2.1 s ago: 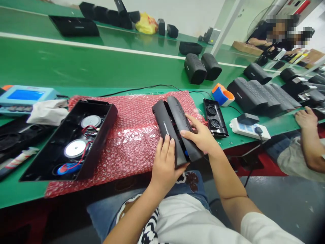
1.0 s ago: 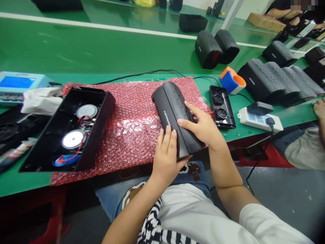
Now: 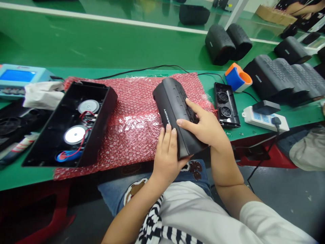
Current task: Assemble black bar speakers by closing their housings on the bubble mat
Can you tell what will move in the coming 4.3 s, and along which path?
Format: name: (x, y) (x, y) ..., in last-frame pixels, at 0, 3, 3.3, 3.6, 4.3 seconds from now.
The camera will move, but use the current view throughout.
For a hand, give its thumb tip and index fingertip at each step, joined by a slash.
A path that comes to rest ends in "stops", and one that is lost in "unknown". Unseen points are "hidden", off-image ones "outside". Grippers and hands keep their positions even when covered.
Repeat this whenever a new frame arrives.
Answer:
black bar speaker: (178, 117) (171, 130) stops
black speaker housing with drivers: (75, 125) (84, 128) (80, 154) (84, 146) (94, 142)
black speaker cover: (226, 104) hidden (49, 115) (71, 127) (85, 128)
left hand: (191, 153)/(176, 129) (61, 156)/(53, 137) (60, 152)/(34, 142) (29, 190)/(31, 162) (106, 166)/(23, 167)

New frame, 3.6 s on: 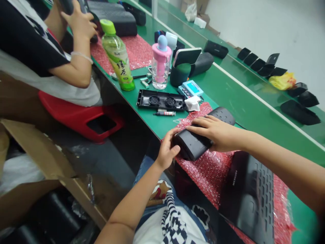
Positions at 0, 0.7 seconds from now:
left hand: (179, 147)/(178, 130) (196, 167)/(178, 131)

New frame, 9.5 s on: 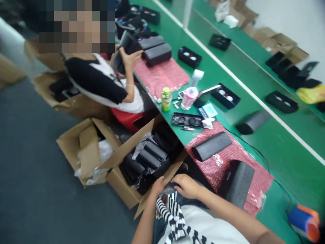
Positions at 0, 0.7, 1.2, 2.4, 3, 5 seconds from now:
black bar speaker: (237, 183) (243, 181) (232, 168) (243, 175) (239, 173) (240, 173)
black speaker housing with drivers: (212, 147) (224, 145) (219, 140) (238, 163) (229, 157) (238, 162)
black speaker cover: (212, 144) (225, 144) hidden hidden hidden hidden
cardboard box of black covers: (147, 161) (155, 135) stops
left hand: (168, 179)/(166, 177) (220, 148)/(215, 134) (212, 149)/(212, 128) (230, 167)/(228, 152) (224, 162)/(223, 149) (230, 163)/(229, 154)
right hand: (175, 187)/(170, 185) (243, 182)/(240, 179) (222, 171)/(235, 174) (240, 177)/(246, 172) stops

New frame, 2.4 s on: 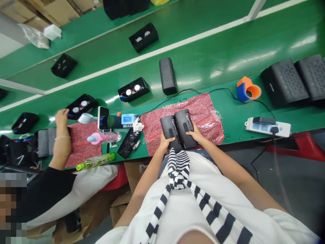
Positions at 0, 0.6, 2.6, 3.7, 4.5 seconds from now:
black bar speaker: (186, 129) (182, 132) (183, 130) (184, 132) (197, 127)
right hand: (186, 133)/(188, 122) (184, 136)/(186, 124) (184, 135)/(188, 123) (180, 137)/(188, 124) (205, 139)/(206, 134)

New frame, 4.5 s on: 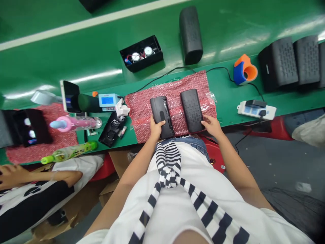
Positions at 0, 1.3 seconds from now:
right hand: (200, 122)/(201, 117) (201, 142)/(199, 140)

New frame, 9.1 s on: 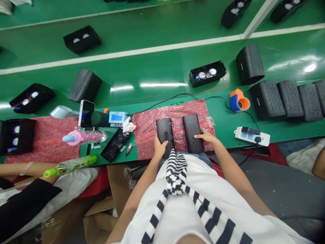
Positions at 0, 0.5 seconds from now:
right hand: (194, 136)/(194, 130) (207, 80)/(204, 85)

